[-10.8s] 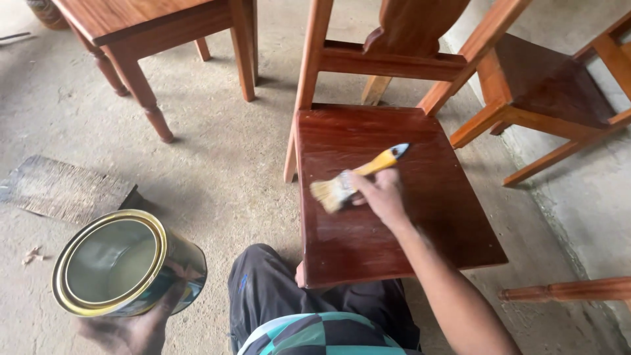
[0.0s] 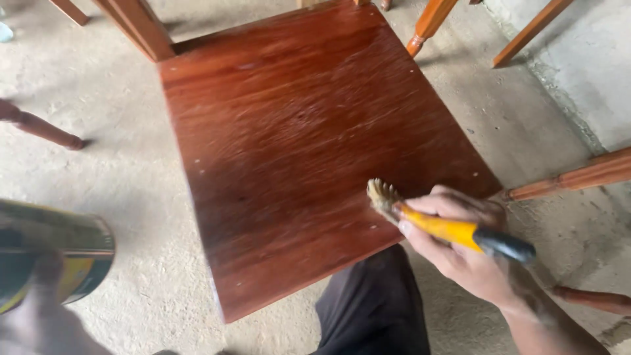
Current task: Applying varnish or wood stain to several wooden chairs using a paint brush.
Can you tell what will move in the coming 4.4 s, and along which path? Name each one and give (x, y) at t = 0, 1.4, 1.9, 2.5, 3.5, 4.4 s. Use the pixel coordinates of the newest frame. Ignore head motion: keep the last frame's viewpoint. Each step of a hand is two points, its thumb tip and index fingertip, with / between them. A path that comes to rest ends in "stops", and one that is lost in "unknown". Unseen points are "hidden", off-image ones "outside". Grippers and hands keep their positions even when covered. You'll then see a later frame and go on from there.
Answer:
yellow-handled paint brush: (444, 227) outside (133, 272) (144, 134) (145, 145) (166, 136)
open green Boysen varnish can: hidden (32, 269) outside outside outside outside
right hand: (415, 215)/(413, 204) outside (132, 283)/(142, 275) (151, 150)/(159, 128) (151, 132)/(148, 130) (176, 141)/(169, 137)

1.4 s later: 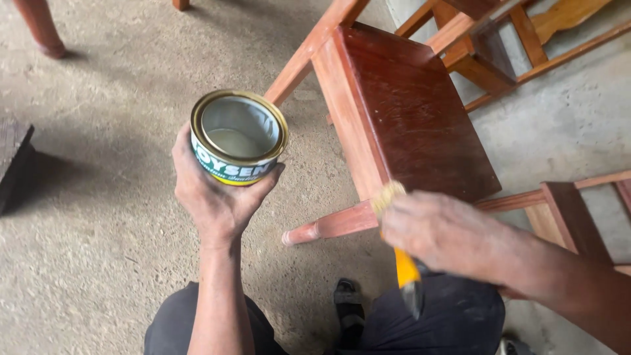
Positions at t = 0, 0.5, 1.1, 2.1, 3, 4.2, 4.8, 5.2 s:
yellow-handled paint brush: (403, 254) (355, 159) (309, 66) (254, 78) (280, 78) (276, 46) (289, 89) (334, 193)
open green Boysen varnish can: (238, 140) (211, 151) (139, 157) (107, 152) (89, 144) (118, 145) (115, 142) (168, 142)
left hand: (277, 163)/(191, 119) (258, 174)/(156, 142) (204, 177)/(54, 141) (180, 172)/(32, 136) (168, 166)/(13, 134) (186, 169)/(31, 128) (187, 168)/(36, 124) (217, 171)/(93, 120)
right hand: (399, 244)/(393, 237) (356, 168)/(362, 163) (311, 81)/(325, 66) (270, 69)/(269, 66) (289, 85)/(284, 80) (277, 48)/(276, 45) (298, 95)/(305, 95) (335, 198)/(332, 191)

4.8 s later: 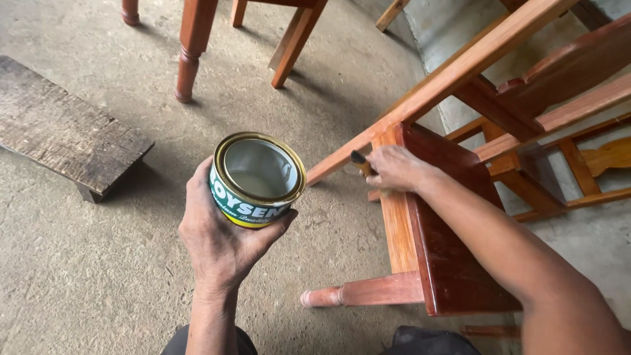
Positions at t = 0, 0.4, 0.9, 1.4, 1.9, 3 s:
yellow-handled paint brush: (368, 168) (391, 273) (480, 242) (466, 259) (457, 276) (542, 343)
open green Boysen varnish can: (256, 180) (287, 190) (385, 231) (433, 269) (458, 291) (456, 284)
left hand: (294, 214)/(219, 155) (311, 223)/(248, 161) (398, 270)/(362, 190) (442, 315)/(420, 222) (473, 341)/(454, 241) (464, 336)/(447, 240)
right hand: (374, 174)/(380, 176) (392, 278)/(389, 270) (444, 245)/(454, 234) (445, 272)/(461, 246) (451, 280)/(461, 278) outside/(519, 321)

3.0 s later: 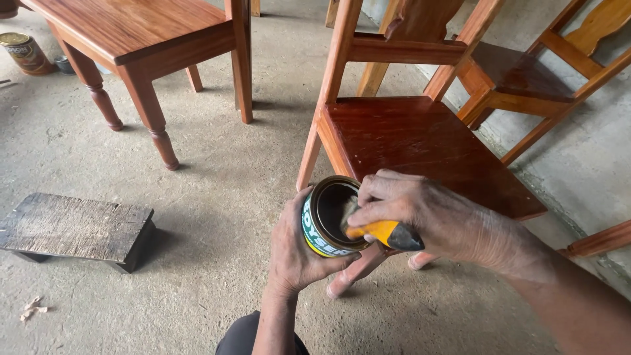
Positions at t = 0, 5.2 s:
yellow-handled paint brush: (379, 230) (483, 213)
wooden chair with glossy dark red seat: (414, 153) (368, 143)
left hand: (360, 254)/(314, 187) (350, 276)/(336, 254)
right hand: (388, 266)/(347, 221) (475, 196)/(469, 200)

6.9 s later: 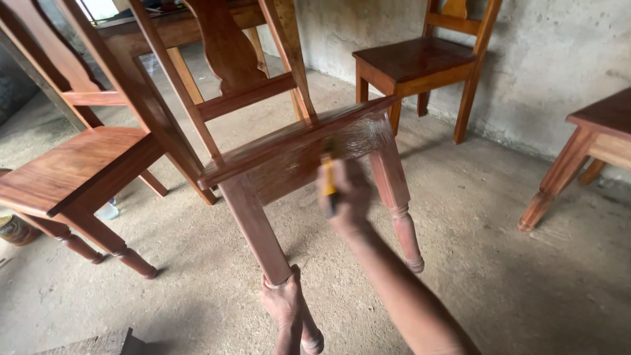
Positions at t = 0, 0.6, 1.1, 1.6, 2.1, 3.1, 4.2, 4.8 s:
yellow-handled paint brush: (329, 177) (414, 147) (402, 148) (400, 145) (334, 177) (238, 211) (277, 211) (262, 224)
wooden chair with glossy dark red seat: (291, 148) (286, 147) (272, 152) (275, 155) (290, 148) (305, 142) (294, 145) (297, 145)
right hand: (320, 170)/(325, 173) (406, 139)/(407, 137) (393, 136)/(390, 144) (392, 136)/(389, 143) (326, 166)/(327, 173) (223, 211)/(234, 210) (272, 206)/(267, 196) (253, 213)/(252, 204)

